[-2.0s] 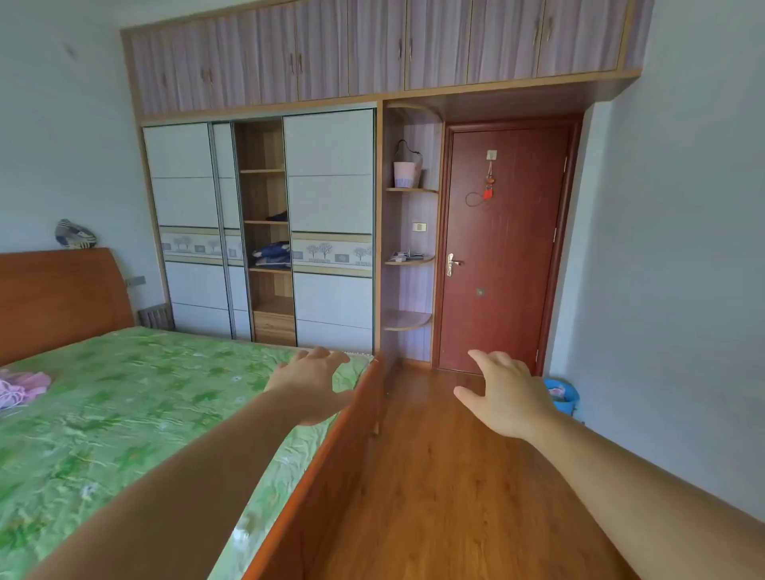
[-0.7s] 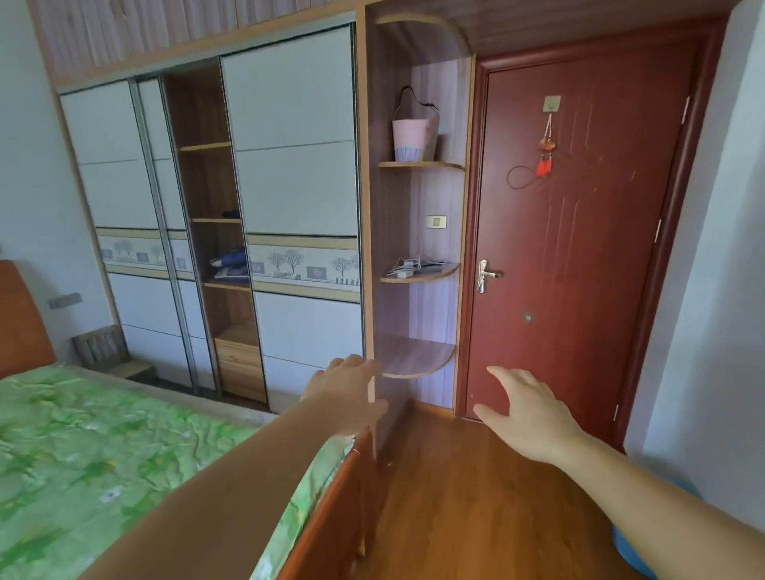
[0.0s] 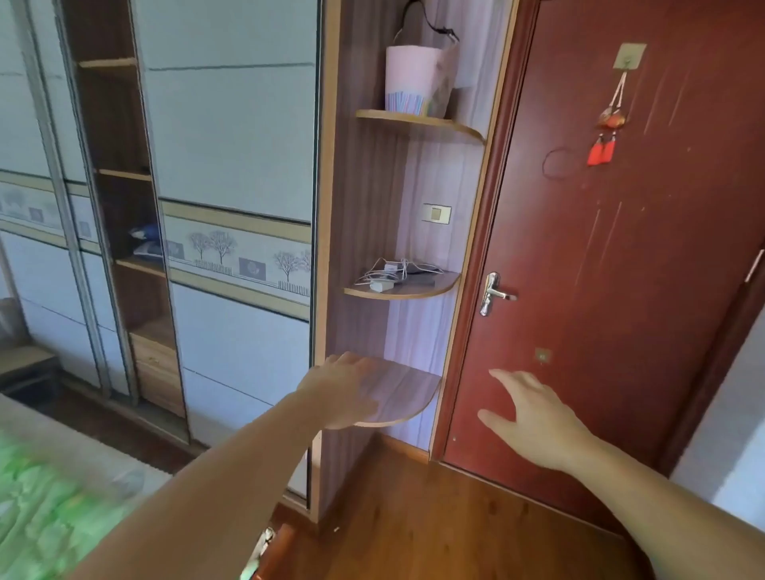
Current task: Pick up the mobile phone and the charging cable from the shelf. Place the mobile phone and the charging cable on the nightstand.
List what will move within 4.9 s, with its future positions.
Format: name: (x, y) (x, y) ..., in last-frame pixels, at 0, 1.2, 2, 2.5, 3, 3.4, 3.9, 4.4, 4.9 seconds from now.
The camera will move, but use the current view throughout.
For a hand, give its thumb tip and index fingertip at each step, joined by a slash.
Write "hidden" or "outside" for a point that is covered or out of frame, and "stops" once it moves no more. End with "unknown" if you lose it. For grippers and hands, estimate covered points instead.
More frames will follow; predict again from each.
black smartphone: (410, 282) (410, 282) (420, 282) (432, 268) (432, 309) (475, 458) outside outside hidden
white charger with cable: (378, 282) (378, 282) (387, 282) (394, 287) (432, 374) outside outside hidden hidden
left hand: (375, 399)/(377, 357) (400, 284)/(389, 274) (403, 289)/(390, 283) (410, 272)/(406, 269) (427, 334)/(439, 341) (608, 573)/outside outside unknown
right hand: (479, 405)/(490, 363) (423, 277)/(424, 269) (426, 280)/(421, 278) (441, 262)/(430, 270) (441, 307)/(436, 320) (494, 468)/(471, 479) outside outside unknown

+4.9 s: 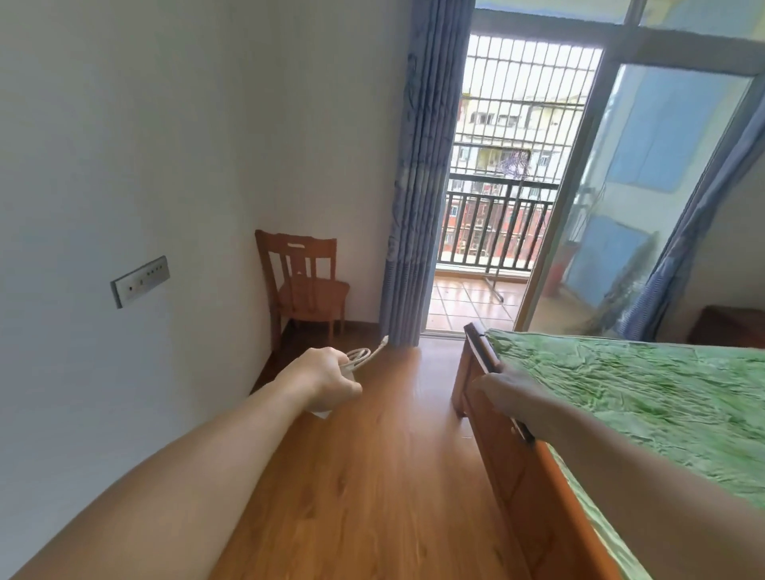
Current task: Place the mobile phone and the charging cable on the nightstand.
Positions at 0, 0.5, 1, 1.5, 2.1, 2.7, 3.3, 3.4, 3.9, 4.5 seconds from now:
black smartphone: (496, 373) (444, 285) (450, 243) (460, 227) (506, 220) (556, 223) (626, 243) (640, 243) (704, 250) outside
white charger with cable: (351, 365) (370, 279) (398, 231) (424, 218) (480, 209) (536, 212) (603, 228) (617, 229) (678, 237) (738, 239)
left hand: (358, 386)/(353, 382) (372, 291)/(370, 289) (400, 239)/(396, 240) (423, 222)/(420, 224) (475, 213)/(473, 212) (531, 214)/(527, 213) (598, 231)/(595, 228) (611, 231)/(608, 229) (676, 238)/(674, 237) (735, 241)/(732, 241)
right hand: (476, 386)/(479, 383) (435, 291)/(439, 292) (443, 246)/(446, 250) (454, 230)/(458, 234) (501, 221)/(509, 225) (553, 224)/(559, 228) (623, 245)/(626, 249) (637, 246)/(639, 249) (700, 253)/(704, 255) (762, 259)/outside

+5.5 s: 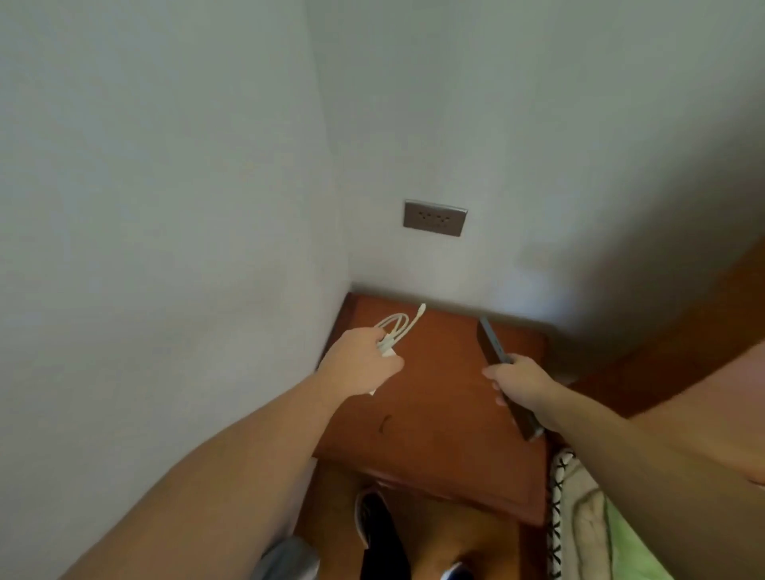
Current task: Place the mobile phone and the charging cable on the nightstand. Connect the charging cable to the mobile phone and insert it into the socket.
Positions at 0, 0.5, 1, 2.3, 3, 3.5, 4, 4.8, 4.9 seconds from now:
black smartphone: (504, 371) (452, 380) (441, 388) stops
white charger with cable: (390, 340) (392, 356) (396, 378) (399, 383) (382, 368) (406, 405) (400, 402) (417, 433) (419, 430)
left hand: (401, 360)/(388, 362) (401, 366)/(394, 368) (405, 387)/(397, 389) (413, 384)/(409, 384) (379, 336)/(376, 341) (421, 398)/(418, 386) (414, 385)/(408, 384) (401, 469)/(420, 433) (410, 472)/(425, 431)
right hand: (483, 369)/(489, 364) (444, 377)/(449, 377) (442, 387)/(448, 383) (418, 352)/(412, 371) (475, 410)/(470, 427) unknown

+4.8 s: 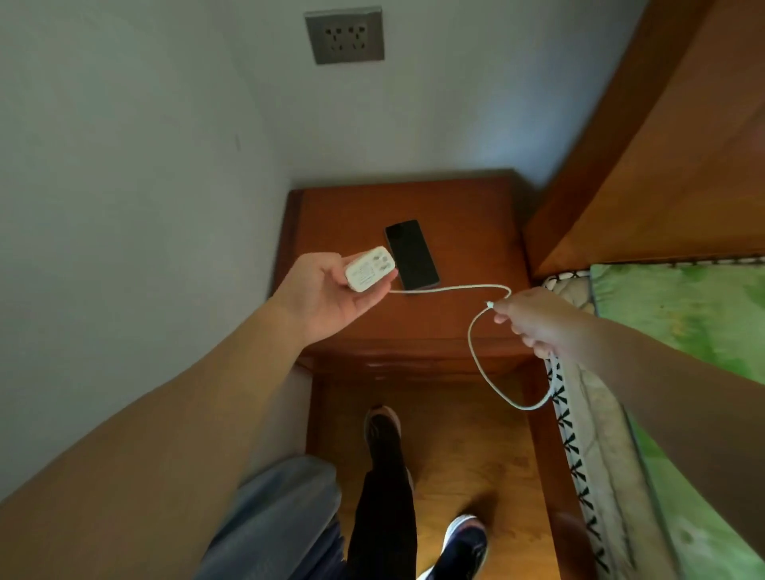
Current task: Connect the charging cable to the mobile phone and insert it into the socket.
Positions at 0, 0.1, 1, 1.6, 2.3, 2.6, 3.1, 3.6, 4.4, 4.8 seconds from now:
black smartphone: (412, 255) (412, 255) (412, 255) (412, 255) (424, 239) (432, 237) (430, 244) (425, 256) (422, 246) (422, 246)
white charger with cable: (382, 277) (385, 276) (372, 281) (369, 264) (409, 329) (411, 322) (408, 330) (368, 253) (350, 201) (334, 44)
left hand: (357, 282)/(378, 256) (371, 289)/(383, 254) (374, 263)/(366, 266) (367, 255)/(347, 247) (420, 270)/(450, 229) (424, 263)/(455, 223) (428, 276)/(459, 239) (425, 287)/(449, 247) (343, 197)/(357, 215) (331, 64)/(358, 112)
right hand: (495, 305)/(494, 320) (488, 303)/(485, 316) (440, 262)/(432, 263) (446, 280)/(440, 282) (459, 265)/(453, 269) (459, 244)/(451, 253) (460, 259)/(456, 275) (465, 265)/(464, 262) (336, 187)/(337, 211) outside/(302, 44)

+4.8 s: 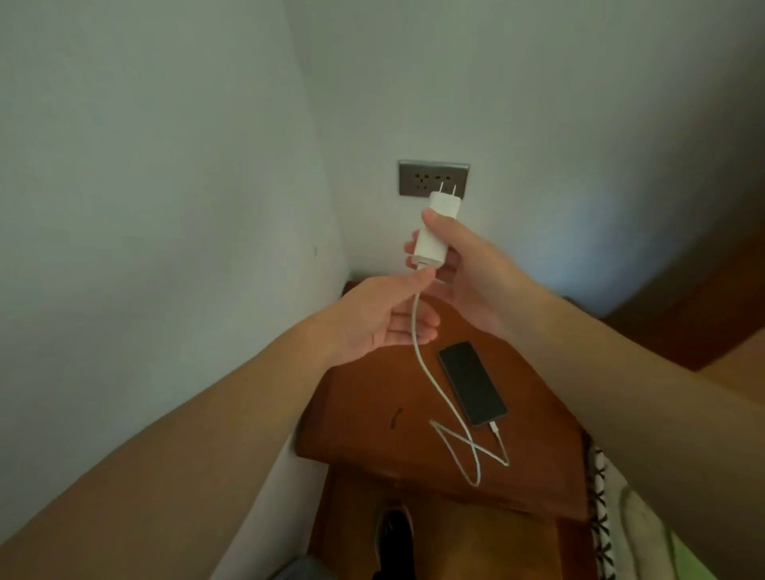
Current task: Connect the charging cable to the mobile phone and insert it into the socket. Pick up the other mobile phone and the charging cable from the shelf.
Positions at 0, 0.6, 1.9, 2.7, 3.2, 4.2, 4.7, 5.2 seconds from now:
white charger with cable: (435, 237) (427, 243) (420, 202) (415, 204) (415, 204) hidden hidden hidden
left hand: (436, 276)/(447, 296) (413, 234)/(422, 248) (416, 197)/(425, 213) (402, 177)/(400, 174) outside unknown
right hand: (420, 215)/(407, 235) (424, 216)/(407, 245) (416, 184)/(412, 214) (466, 173)/(489, 183) outside unknown

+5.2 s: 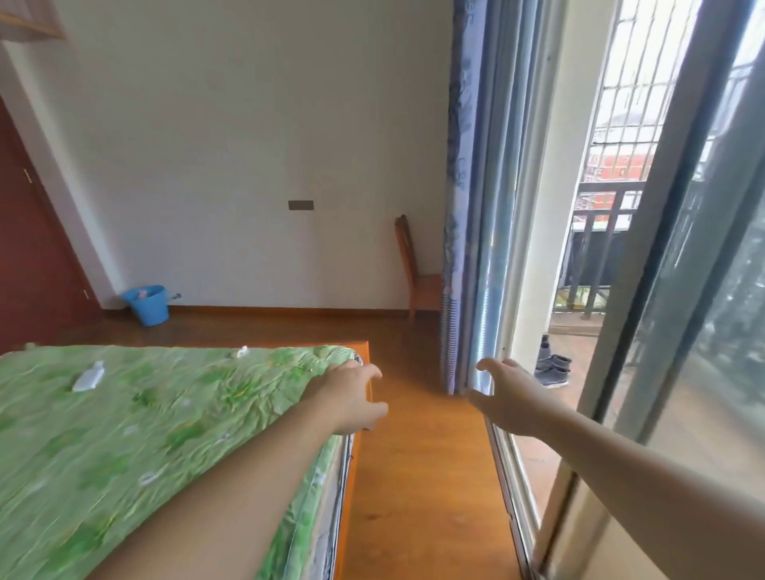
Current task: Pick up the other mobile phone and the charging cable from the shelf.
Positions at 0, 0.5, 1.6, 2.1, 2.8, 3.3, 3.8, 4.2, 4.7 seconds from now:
left hand: (384, 403)/(381, 370) (386, 305)/(381, 299) (367, 232)/(363, 228) (342, 222)/(337, 219) (267, 218)/(259, 217) (196, 228)/(186, 228) (114, 230)/(102, 230) (38, 226)/(24, 225) outside
right hand: (463, 387)/(475, 360) (455, 305)/(461, 288) (399, 224)/(401, 220) (361, 214)/(360, 210) (283, 206)/(281, 206) (210, 214)/(203, 213) (126, 219)/(119, 218) (51, 219)/(43, 221) outside

